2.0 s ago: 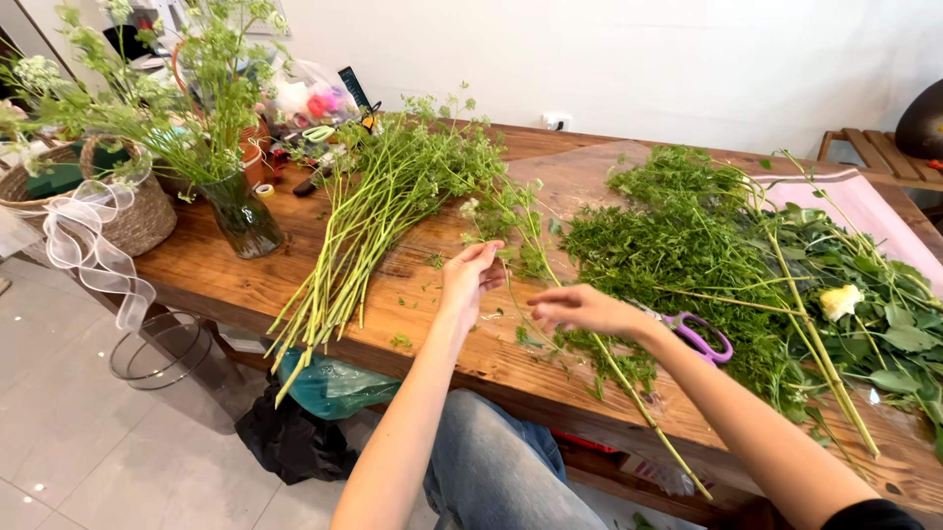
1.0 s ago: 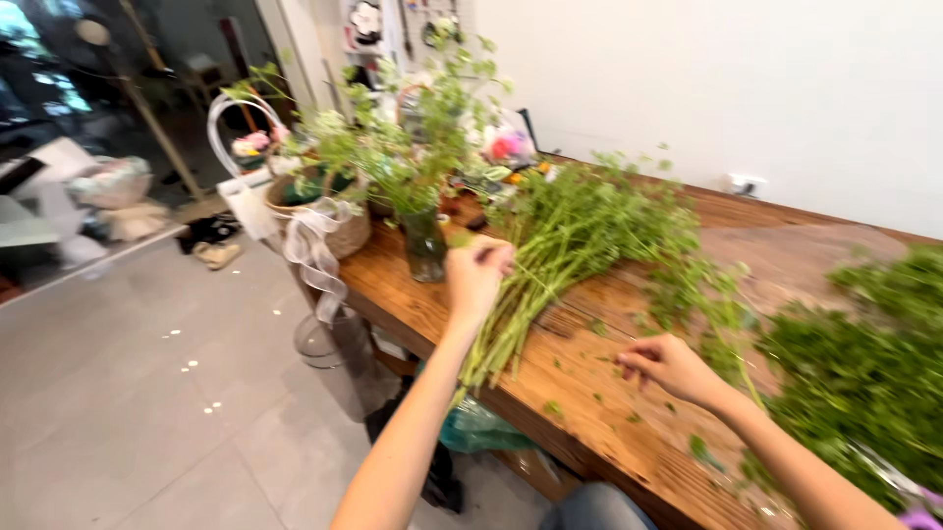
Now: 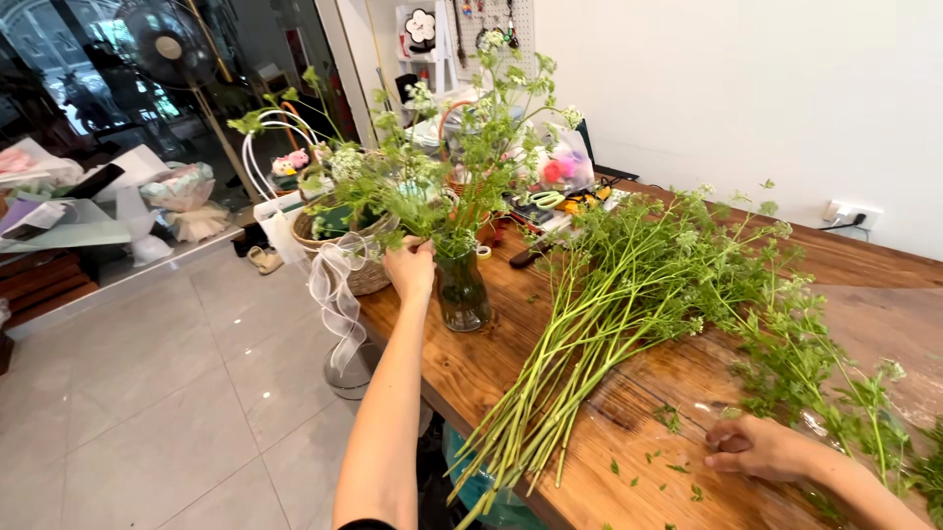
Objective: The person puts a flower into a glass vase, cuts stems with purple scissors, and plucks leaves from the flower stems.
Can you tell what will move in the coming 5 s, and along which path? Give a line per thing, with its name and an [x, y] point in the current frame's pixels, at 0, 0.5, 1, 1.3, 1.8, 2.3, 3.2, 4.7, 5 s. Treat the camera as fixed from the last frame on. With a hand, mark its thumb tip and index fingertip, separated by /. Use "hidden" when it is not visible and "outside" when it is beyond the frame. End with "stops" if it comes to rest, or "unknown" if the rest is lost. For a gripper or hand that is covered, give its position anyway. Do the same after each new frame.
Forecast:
small white flower sprig: [401, 236] [427, 239] [417, 231] [421, 233] hidden hidden hidden hidden hidden
long branching flower stem: [840, 405] [840, 405] [840, 405] [840, 405] [840, 405] [785, 429] [853, 474] [846, 349] [732, 308]
left hand: [427, 240]/[434, 251] [462, 264]/[456, 256] [429, 254]/[425, 262] [439, 253]/[416, 248] [424, 274]/[411, 248] [534, 360]/[554, 338] outside outside [822, 365]/[797, 340]
right hand: [706, 464]/[708, 452] [691, 468]/[698, 446] [697, 476]/[705, 452] [696, 476]/[702, 451] [712, 476]/[707, 450] [822, 514]/[838, 524] outside outside outside

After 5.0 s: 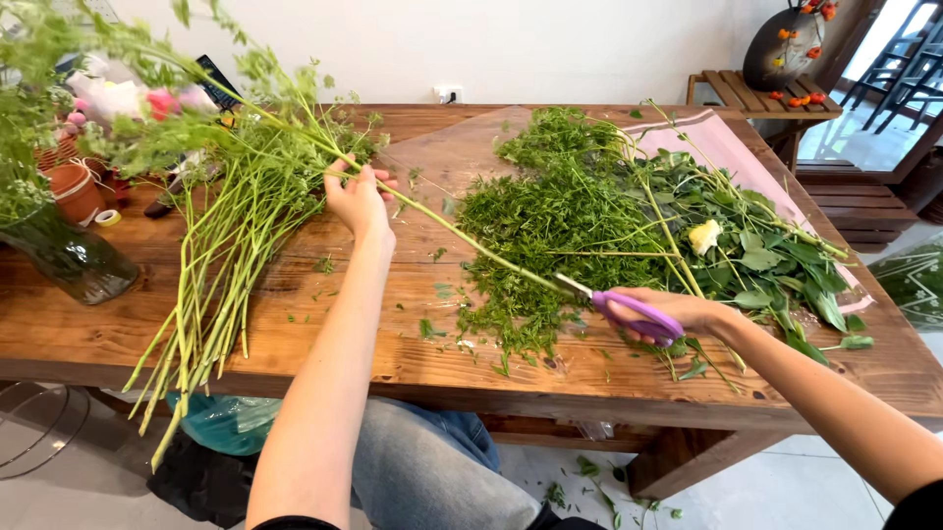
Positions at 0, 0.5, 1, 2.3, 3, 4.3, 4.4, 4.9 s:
long branching flower stem: [368, 177] [362, 183] [356, 192] [433, 293] [434, 358] [426, 351] [424, 348] [431, 359]
left hand: [365, 166]/[348, 157] [365, 178]/[347, 169] [369, 193]/[351, 186] [442, 295]/[414, 255] [402, 325]/[406, 329] [381, 305]/[394, 304] [384, 304]/[391, 302] [386, 310]/[396, 312]
right hand: [602, 305]/[606, 326] [613, 291]/[613, 338] [594, 291]/[606, 328] [507, 284]/[502, 277] [413, 348]/[417, 339] [405, 316]/[393, 307] [390, 319]/[378, 313] [403, 345]/[407, 349]

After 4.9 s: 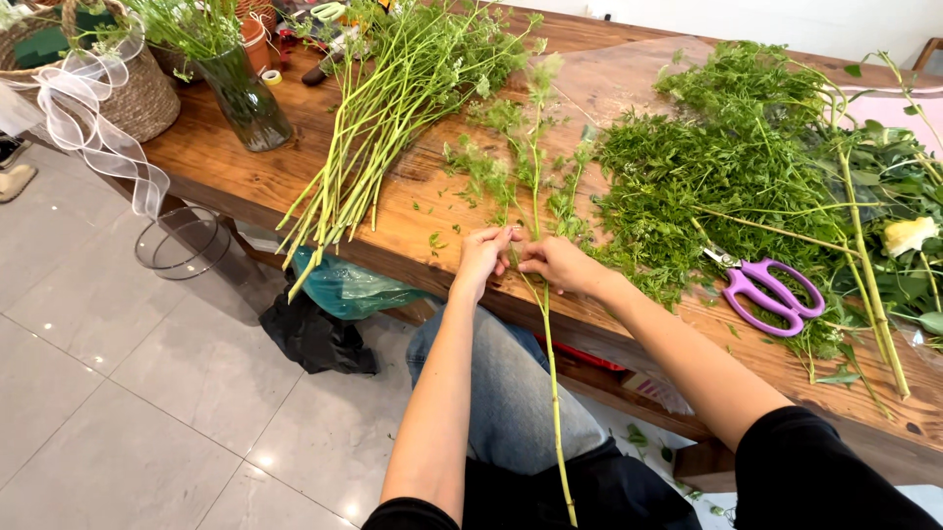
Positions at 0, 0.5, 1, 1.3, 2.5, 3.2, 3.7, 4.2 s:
long branching flower stem: [542, 287] [548, 271] [555, 274] [557, 274] [553, 268] [553, 270] [557, 259] [561, 255]
left hand: [512, 226]/[521, 232] [517, 228]/[522, 238] [523, 243]/[526, 244] [524, 240]/[528, 246] [521, 244]/[528, 249] [511, 226]/[516, 237] [519, 233]/[519, 245] [561, 215]/[553, 223]
right hand: [520, 265]/[523, 270] [602, 240]/[602, 229] [521, 219]/[514, 196] [514, 231]/[512, 231] [582, 203]/[567, 187] [514, 227]/[514, 231] [538, 213]/[535, 219] [532, 176]/[526, 157]

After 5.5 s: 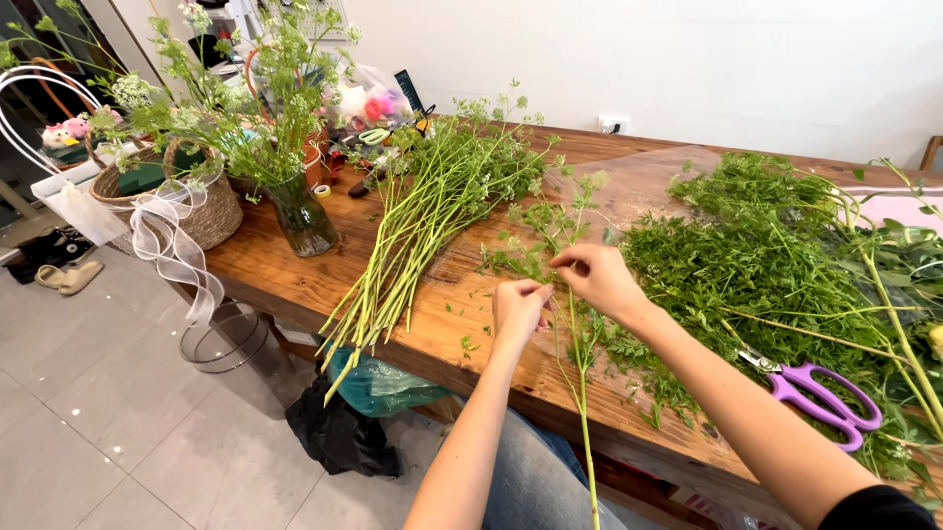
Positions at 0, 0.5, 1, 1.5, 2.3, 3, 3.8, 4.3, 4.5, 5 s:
left hand: [550, 289]/[554, 294] [556, 291]/[562, 293] [558, 290]/[564, 299] [556, 284]/[564, 288] [582, 299]/[579, 294] [581, 307]/[578, 304] [581, 308]/[578, 307] [485, 291]/[448, 281] [568, 318]/[569, 312] [565, 299]/[562, 303]
right hand: [556, 277]/[551, 271] [554, 279]/[558, 281] [574, 269]/[584, 270] [593, 288]/[574, 269] [588, 287]/[583, 281] [580, 278]/[571, 293] [585, 264]/[580, 274] [631, 310]/[628, 306] [602, 336]/[600, 337] [571, 328]/[577, 326]

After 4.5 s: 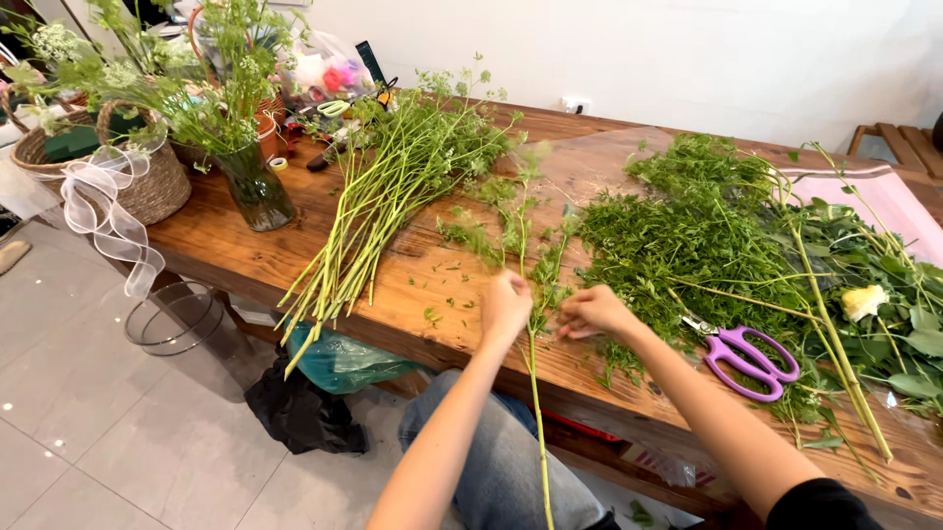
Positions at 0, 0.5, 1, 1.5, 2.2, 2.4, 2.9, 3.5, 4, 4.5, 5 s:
long branching flower stem: [529, 317] [531, 309] [545, 275] [520, 249] [513, 293] [503, 297] [530, 294] [509, 282] [537, 283] [532, 290] [525, 286]
left hand: [529, 292]/[530, 287] [526, 274]/[524, 278] [545, 225]/[541, 239] [500, 206]/[502, 219] [502, 302]/[501, 307] [501, 303]/[503, 311] [519, 296]/[522, 301] [507, 270]/[511, 283] [541, 290]/[538, 297] [530, 265]/[537, 279] [534, 271]/[538, 287]
right hand: [561, 308]/[560, 310] [531, 301]/[538, 300] [552, 259]/[564, 257] [570, 272]/[579, 260] [533, 292]/[522, 269] [507, 291]/[496, 280] [532, 269]/[531, 272] [543, 283]/[540, 280] [561, 222]/[555, 219] [536, 245]/[537, 254] [544, 261]/[547, 272]

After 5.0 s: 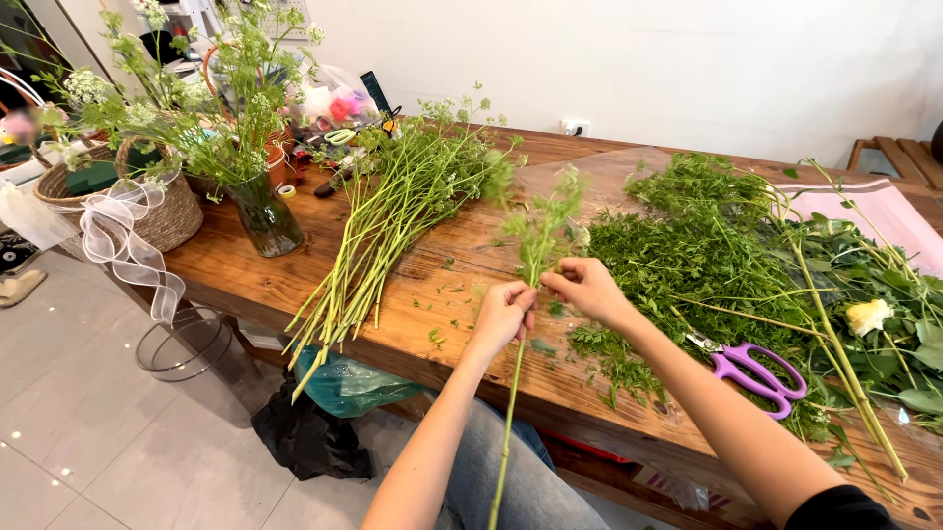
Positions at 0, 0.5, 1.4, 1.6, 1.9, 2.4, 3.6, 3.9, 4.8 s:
long branching flower stem: [528, 306] [544, 298] [543, 298] [548, 293] [540, 293] [521, 295] [531, 296] [556, 279] [604, 219]
left hand: [535, 291]/[540, 306] [550, 292]/[552, 309] [537, 283]/[545, 298] [550, 279]/[554, 287] [550, 277]/[552, 290] [529, 272]/[534, 285] [553, 293]/[549, 304] [582, 280]/[576, 288] [625, 217]/[621, 233]
right hand: [545, 281]/[548, 292] [567, 283]/[569, 291] [570, 259]/[562, 243] [565, 265]/[557, 266] [564, 276]/[566, 288] [620, 264]/[622, 266] [634, 238]/[638, 253] [598, 236]/[597, 232] [620, 202]/[617, 210]

